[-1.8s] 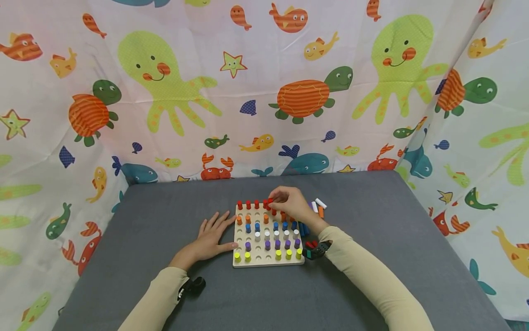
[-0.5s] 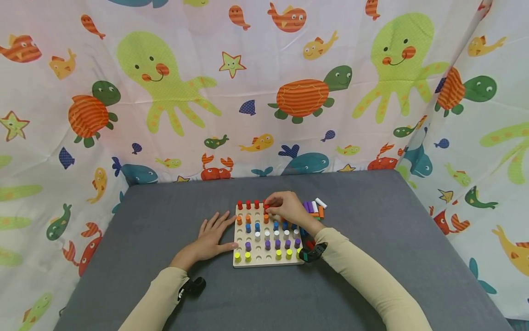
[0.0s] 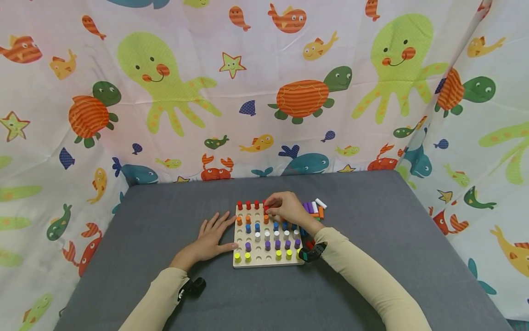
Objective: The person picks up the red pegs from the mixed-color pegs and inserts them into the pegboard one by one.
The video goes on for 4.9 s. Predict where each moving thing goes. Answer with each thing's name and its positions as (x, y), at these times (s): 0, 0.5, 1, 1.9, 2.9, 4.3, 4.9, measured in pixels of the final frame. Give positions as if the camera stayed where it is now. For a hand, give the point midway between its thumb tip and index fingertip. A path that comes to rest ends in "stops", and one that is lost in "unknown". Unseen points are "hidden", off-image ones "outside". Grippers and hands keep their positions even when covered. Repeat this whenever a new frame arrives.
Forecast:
right hand: (268, 208) (268, 207) (270, 202) (303, 217) (314, 241) stops

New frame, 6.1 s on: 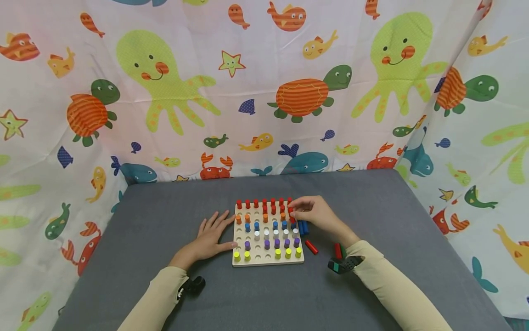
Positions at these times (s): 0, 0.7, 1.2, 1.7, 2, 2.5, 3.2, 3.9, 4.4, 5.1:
red peg: (292, 210) (267, 196) (259, 201) (257, 207) stops
right hand: (291, 210) (266, 197) (260, 201) (258, 206) (259, 206) (258, 206) (258, 206) (280, 197) (306, 219) (309, 243)

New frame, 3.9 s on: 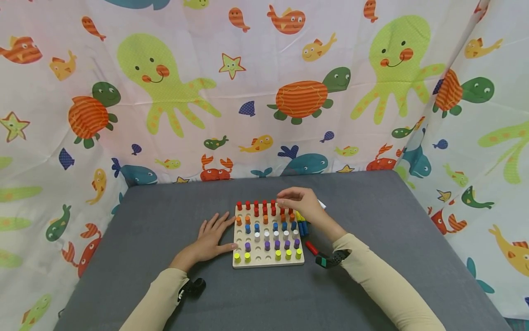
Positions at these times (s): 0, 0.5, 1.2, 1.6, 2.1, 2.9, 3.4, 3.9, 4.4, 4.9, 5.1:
red peg: (312, 248) (312, 248) (310, 247) (311, 246) (306, 237) (278, 211) (264, 200) (256, 199) (250, 203) (248, 208) (248, 209)
right hand: (280, 198) (306, 221) (309, 244) (309, 244) (305, 235) (279, 210) (264, 201) (255, 200) (251, 203) stops

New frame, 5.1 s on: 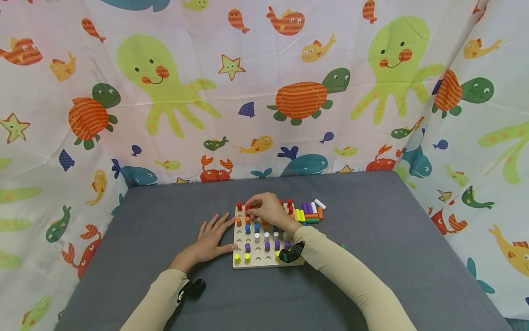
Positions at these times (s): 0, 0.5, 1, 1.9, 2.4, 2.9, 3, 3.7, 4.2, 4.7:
red peg: (339, 256) (339, 256) (339, 256) (339, 256) (339, 252) (338, 248) (337, 247) (330, 240) (327, 236) (314, 223)
right hand: (249, 207) (249, 209) (251, 203) (313, 219) (332, 245) (333, 247) (333, 247) (330, 237) (328, 235) (313, 223)

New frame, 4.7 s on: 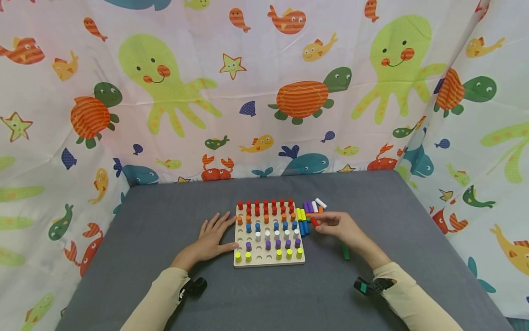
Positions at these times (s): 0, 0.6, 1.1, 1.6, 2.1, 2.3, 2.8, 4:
red peg: (315, 222) (280, 210) (261, 193) (246, 194) (240, 202) (239, 204) (239, 209) hidden
right hand: (314, 222) (281, 210) (261, 195) (248, 194) (242, 201) (240, 203) (241, 207) unknown

